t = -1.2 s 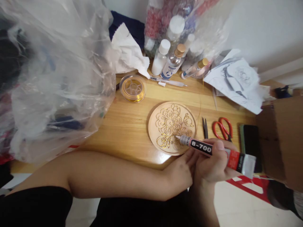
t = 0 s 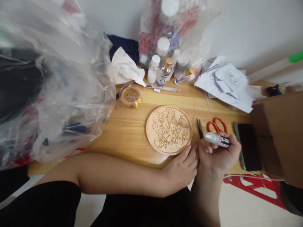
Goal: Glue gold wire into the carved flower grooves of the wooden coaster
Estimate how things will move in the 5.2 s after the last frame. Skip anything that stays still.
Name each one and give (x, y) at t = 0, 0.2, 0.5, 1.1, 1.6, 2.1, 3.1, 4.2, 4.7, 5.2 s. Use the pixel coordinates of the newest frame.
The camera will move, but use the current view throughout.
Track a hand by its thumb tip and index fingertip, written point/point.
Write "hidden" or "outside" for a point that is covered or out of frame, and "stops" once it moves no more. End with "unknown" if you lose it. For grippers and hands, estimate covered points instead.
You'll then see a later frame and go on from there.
B-7000 glue tube: (219, 140) (223, 142) (237, 147) (254, 154) (251, 157) (252, 163) (240, 149) (191, 110) stops
small white glue cap: (157, 91) (157, 91) (157, 91) (157, 91) hidden hidden (173, 111) (170, 108) (170, 109) (167, 108)
left hand: (195, 170)/(200, 158) (195, 170)/(201, 157) (195, 170)/(203, 158) (214, 132)/(213, 128) (196, 104)/(189, 105) (159, 98)/(158, 95) (181, 111)/(178, 109) (177, 110)/(176, 106) (177, 111)/(177, 107) (172, 111)/(176, 107)
right hand: (234, 134)/(222, 136) (240, 137)/(227, 139) (257, 145)/(244, 150) (280, 158)/(262, 164) (274, 160)/(266, 165) (279, 166)/(264, 164) (269, 147)/(254, 149) (203, 94)/(195, 103) (204, 94)/(196, 104) (209, 94)/(198, 104)

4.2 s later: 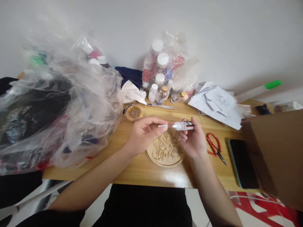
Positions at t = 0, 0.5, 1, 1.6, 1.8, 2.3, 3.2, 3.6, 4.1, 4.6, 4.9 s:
B-7000 glue tube: (183, 126) (183, 126) (184, 126) (191, 125) (180, 127) (174, 117) (168, 115) stops
small white glue cap: (163, 126) (163, 127) (161, 126) (160, 126) hidden hidden (147, 111) stops
black tweezers: hidden hidden hidden hidden hidden hidden (197, 143) (212, 127) (166, 130) (161, 132) (181, 119)
left hand: (168, 128)/(167, 125) (168, 129)/(168, 125) (165, 128)/(167, 125) (166, 129)/(169, 121) (166, 131)/(167, 122) (161, 119)/(162, 115) (192, 194)/(200, 175) (194, 180)/(201, 170) (193, 182)/(200, 174) (192, 180)/(198, 174) (194, 190)/(195, 181)
right hand: (191, 114)/(184, 122) (192, 114)/(185, 122) (195, 115)/(187, 122) (199, 116)/(189, 121) (194, 116)/(176, 123) (226, 118)/(209, 116) (199, 144)/(199, 147) (213, 124)/(212, 118) (159, 129)/(149, 128) (150, 135)/(148, 130) (175, 120)/(172, 118)

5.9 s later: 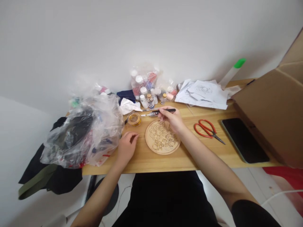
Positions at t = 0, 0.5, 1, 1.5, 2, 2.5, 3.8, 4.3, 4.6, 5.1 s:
black tweezers: (165, 111) (175, 113) (167, 120) (167, 123) (167, 122) (170, 118) (170, 120) (170, 120) (170, 119) (173, 120)
left hand: (137, 135)/(138, 137) (157, 119)/(159, 120) (159, 121)/(160, 123) (159, 122)/(160, 123) (159, 121)/(160, 122) (159, 121)/(160, 122) (159, 121)/(160, 123) (159, 122)/(161, 123) (158, 121)/(160, 122) (155, 120)/(160, 119)
right hand: (159, 109)/(159, 111) (167, 112)/(170, 111) (161, 123)/(160, 122) (162, 123)/(160, 124) (163, 123)/(161, 124) (164, 119)/(164, 121) (164, 123)/(163, 122) stops

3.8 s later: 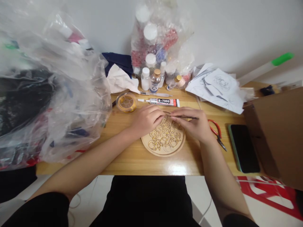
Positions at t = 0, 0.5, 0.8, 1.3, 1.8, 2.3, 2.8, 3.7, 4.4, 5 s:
black tweezers: (182, 117) (182, 117) (183, 117) (186, 118) (185, 118) (187, 137) (181, 137) stops
left hand: (163, 114)/(164, 117) (164, 115)/(164, 116) (162, 114)/(164, 115) (158, 111)/(165, 111) (156, 111)/(165, 111) (154, 109)/(163, 109) stops
right hand: (172, 119)/(170, 117) (172, 119)/(170, 118) (173, 119)/(171, 117) (175, 120)/(174, 118) (175, 121)/(172, 119) (177, 140)/(172, 139) (174, 139)/(167, 137) stops

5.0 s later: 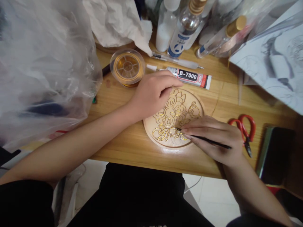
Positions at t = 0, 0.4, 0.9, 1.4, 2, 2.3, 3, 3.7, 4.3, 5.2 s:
black tweezers: (204, 139) (204, 138) (204, 138) (211, 138) (247, 117) (239, 117) (241, 117) (240, 116) (242, 117) (243, 117)
thin gold wire strand: (218, 101) (218, 101) (218, 101) (229, 95) (229, 95) (229, 95) (229, 81) (231, 81) stops
left hand: (173, 87)/(182, 88) (173, 87)/(182, 88) (173, 87)/(182, 87) (172, 87)/(183, 88) (176, 125)/(179, 111) (178, 153)/(183, 137) (177, 148)/(181, 134) stops
right hand: (189, 138)/(182, 135) (189, 137)/(182, 134) (190, 138)/(182, 135) (193, 138)/(189, 133) (226, 110)/(223, 110) (221, 112)/(216, 111) (223, 111)/(218, 110) (221, 109)/(218, 110) (225, 111)/(220, 110) (224, 109)/(220, 111)

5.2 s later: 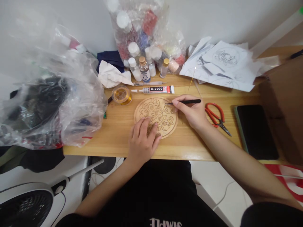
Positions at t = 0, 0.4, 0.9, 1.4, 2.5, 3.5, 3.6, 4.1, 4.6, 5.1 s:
black tweezers: (185, 102) (185, 102) (185, 102) (185, 102) (184, 101) (167, 119) stops
thin gold wire strand: (191, 84) (191, 84) (191, 84) (191, 84) (192, 84) (189, 104) (190, 103) (191, 105) stops
left hand: (158, 136)/(157, 125) (158, 136)/(158, 124) (157, 135)/(158, 126) (158, 135)/(157, 126) (154, 136)/(154, 120) (150, 137)/(152, 125) stops
right hand: (171, 101)/(173, 103) (171, 100)/(173, 103) (173, 101)/(174, 103) (173, 101)/(173, 102) (171, 100)/(173, 103) (160, 125)/(154, 122) (160, 126)/(153, 121) (160, 125)/(153, 122) (160, 126)/(152, 120) (159, 125)/(154, 122)

